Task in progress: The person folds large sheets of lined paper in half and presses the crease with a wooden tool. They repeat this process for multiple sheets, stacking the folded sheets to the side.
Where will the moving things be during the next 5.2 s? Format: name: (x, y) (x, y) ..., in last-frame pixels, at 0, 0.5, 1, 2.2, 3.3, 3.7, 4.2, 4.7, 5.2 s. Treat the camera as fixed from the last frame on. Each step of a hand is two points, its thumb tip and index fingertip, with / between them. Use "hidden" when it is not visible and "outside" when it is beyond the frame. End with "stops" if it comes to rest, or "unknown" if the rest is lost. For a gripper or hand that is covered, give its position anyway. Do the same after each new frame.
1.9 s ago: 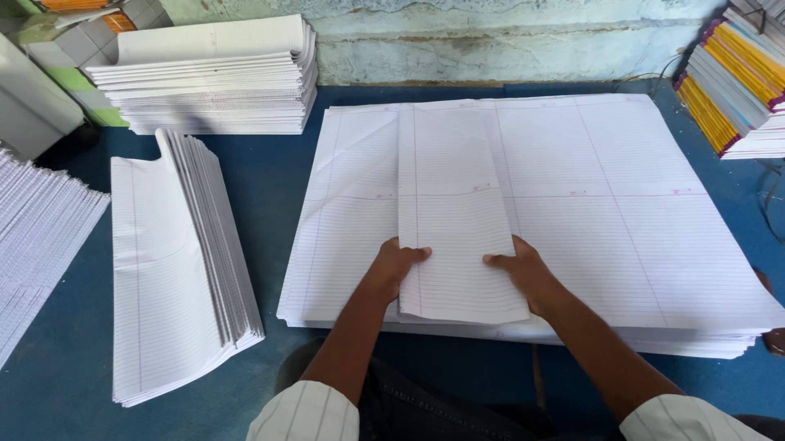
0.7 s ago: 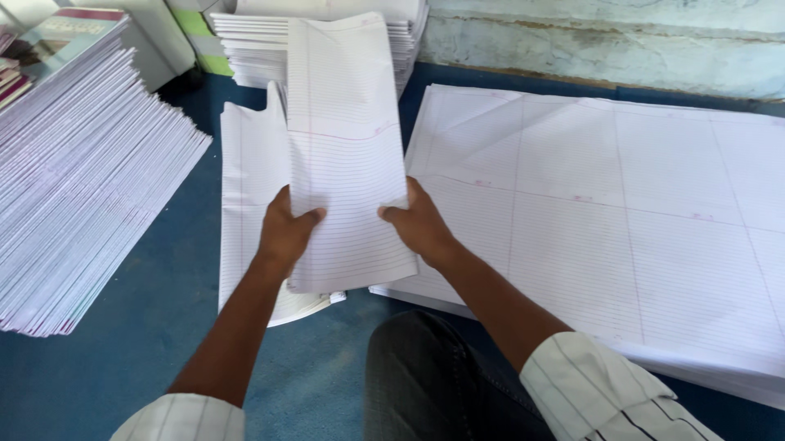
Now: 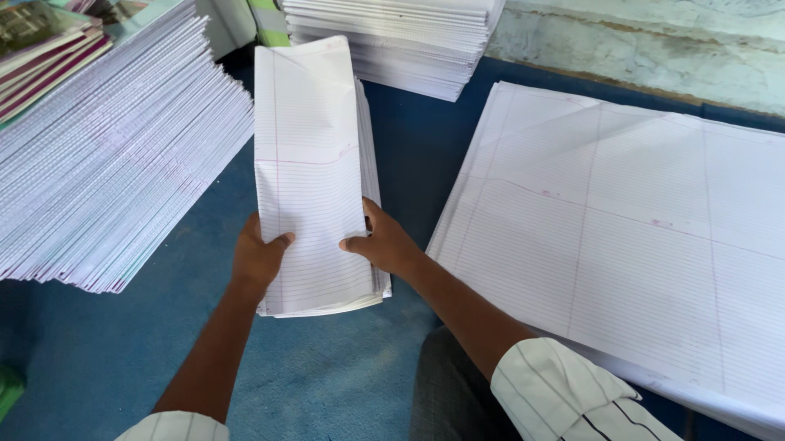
narrow folded bundle of lined paper: (312, 174) (323, 190) (325, 195) (327, 195) (325, 207) stops
left hand: (291, 235)/(276, 216) (307, 243)/(279, 228) (310, 248)/(277, 210) (385, 208)/(367, 180) (392, 205)/(374, 169) (498, 226)/(501, 202) (569, 308)/(554, 260) (565, 310)/(552, 266) (563, 312)/(552, 268)
right hand: (339, 244)/(355, 199) (349, 256)/(372, 204) (349, 250)/(382, 205) (361, 248)/(392, 215) (443, 218)/(451, 196) (548, 251)/(555, 244) (611, 299)/(643, 280) (718, 335)/(746, 313) outside

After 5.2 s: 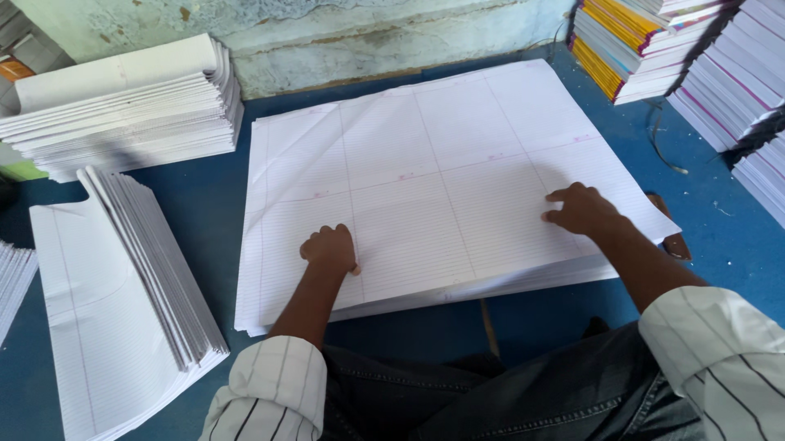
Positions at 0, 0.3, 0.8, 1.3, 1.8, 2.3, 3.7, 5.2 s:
left hand: (358, 276)/(338, 244) (356, 269)/(347, 245) (438, 245)/(441, 230) (537, 260)/(525, 234) (601, 268)/(584, 244) (669, 236)/(641, 229) (644, 214)/(632, 223) (552, 148)/(558, 167)
right hand: (545, 219)/(550, 204) (592, 214)/(589, 206) (638, 205)/(634, 206) (650, 224)/(662, 226) (690, 172)/(662, 204) (710, 165)/(659, 204) (670, 175)/(652, 222) (649, 250)/(662, 255)

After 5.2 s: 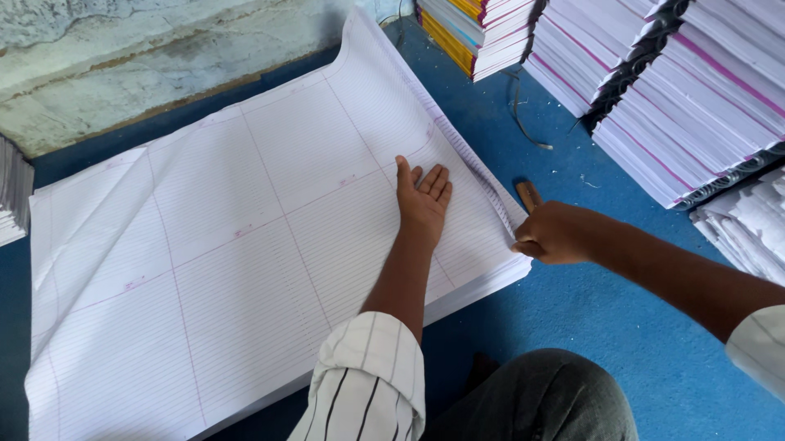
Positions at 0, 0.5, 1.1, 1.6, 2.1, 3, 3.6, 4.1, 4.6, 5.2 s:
left hand: (398, 159)/(419, 170) (375, 152)/(408, 160) (396, 136)/(403, 148) (438, 139)/(407, 147) (436, 141)/(408, 147) (437, 165)/(424, 136) (445, 145)/(437, 148) (443, 147)/(436, 148) (438, 156)/(435, 147) (440, 144)/(437, 145)

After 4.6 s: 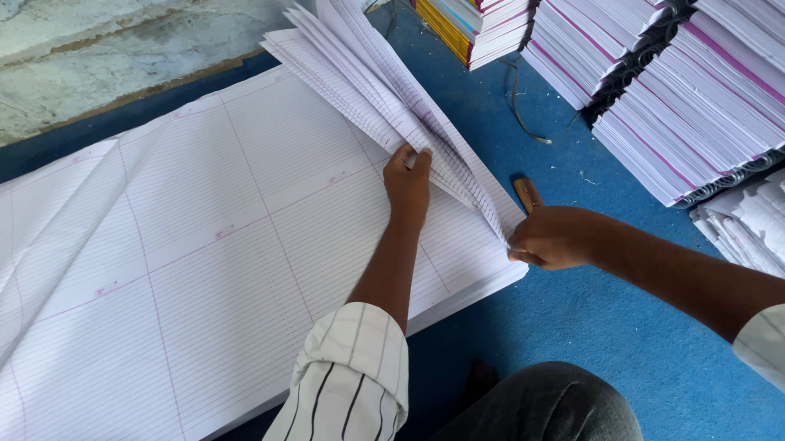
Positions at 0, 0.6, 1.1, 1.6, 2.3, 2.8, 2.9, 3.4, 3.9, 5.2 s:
bunch of large lined sheets: (269, 218) (269, 217) (268, 217) (269, 220) (267, 219) (266, 218) (267, 219) (266, 220) (264, 219) (257, 232)
left hand: (429, 152)/(426, 142) (431, 139)/(427, 140) (429, 146)/(432, 149) (419, 148)/(425, 155) (425, 140)/(373, 129) (479, 184)/(464, 155) (507, 212)/(485, 171) (516, 268)/(493, 182) (528, 270)/(486, 187) (374, 154)/(380, 178)
right hand: (515, 265)/(521, 261) (515, 264)/(521, 260) (514, 265)/(518, 261) (502, 234)/(540, 229) (481, 151)/(484, 164) (493, 140)/(477, 169) (496, 140)/(481, 166) (500, 141)/(492, 161) (494, 158)/(485, 174) (395, 191)/(408, 194)

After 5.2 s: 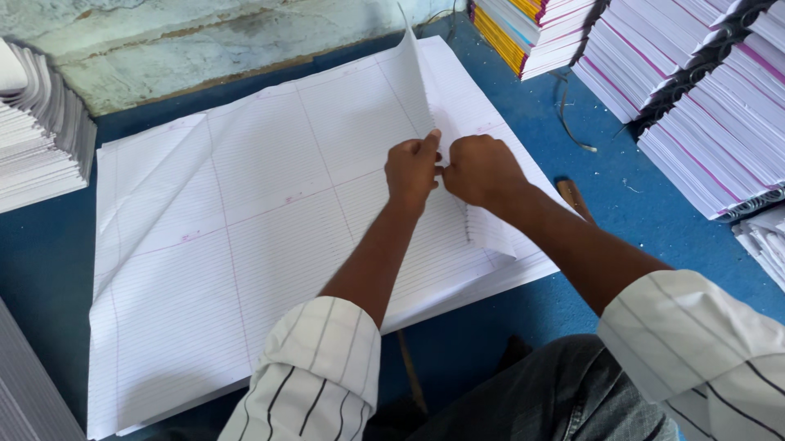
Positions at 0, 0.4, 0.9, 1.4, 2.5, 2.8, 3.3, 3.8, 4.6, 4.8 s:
bunch of large lined sheets: (329, 196) (325, 198) (320, 206) (308, 205) (246, 222) (232, 225) (215, 231) (212, 231) (215, 227) (218, 227)
left hand: (438, 135)/(439, 158) (383, 141)/(381, 154) (331, 173)/(330, 181) (276, 203)/(275, 210) (158, 252)/(155, 259) (138, 258)/(135, 263) (110, 270)/(108, 276) (102, 272)/(100, 278) (111, 269)/(109, 274) (111, 269)/(109, 274)
right hand: (453, 170)/(463, 174) (408, 196)/(416, 199) (339, 222)/(372, 219) (363, 197)/(385, 163) (307, 218)/(322, 171) (300, 216)/(320, 168) (285, 224)/(303, 175) (279, 224)/(299, 177) (282, 193)/(301, 162) (290, 193)/(304, 160)

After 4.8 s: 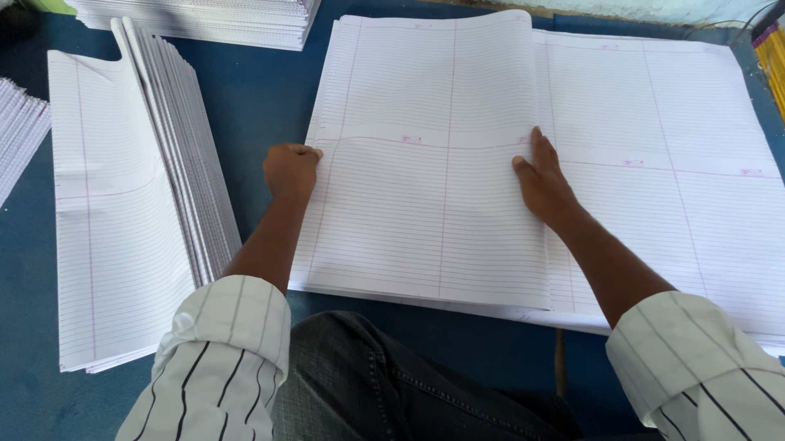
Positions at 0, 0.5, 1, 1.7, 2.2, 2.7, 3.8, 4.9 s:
bunch of large lined sheets: (427, 157) (425, 158) (426, 159) (426, 161) (422, 160) (421, 168) (412, 171) (412, 165)
left hand: (319, 152)/(313, 155) (315, 154)/(312, 154) (332, 153)/(348, 133) (373, 149)/(373, 133) (416, 166)/(395, 144) (426, 181)/(397, 132) (436, 180)/(393, 130) (436, 176)/(395, 129)
right hand: (517, 156)/(538, 129) (508, 165)/(530, 132) (507, 171)/(518, 138) (505, 174)/(517, 142) (503, 173)/(516, 142) (571, 168)/(583, 150) outside outside

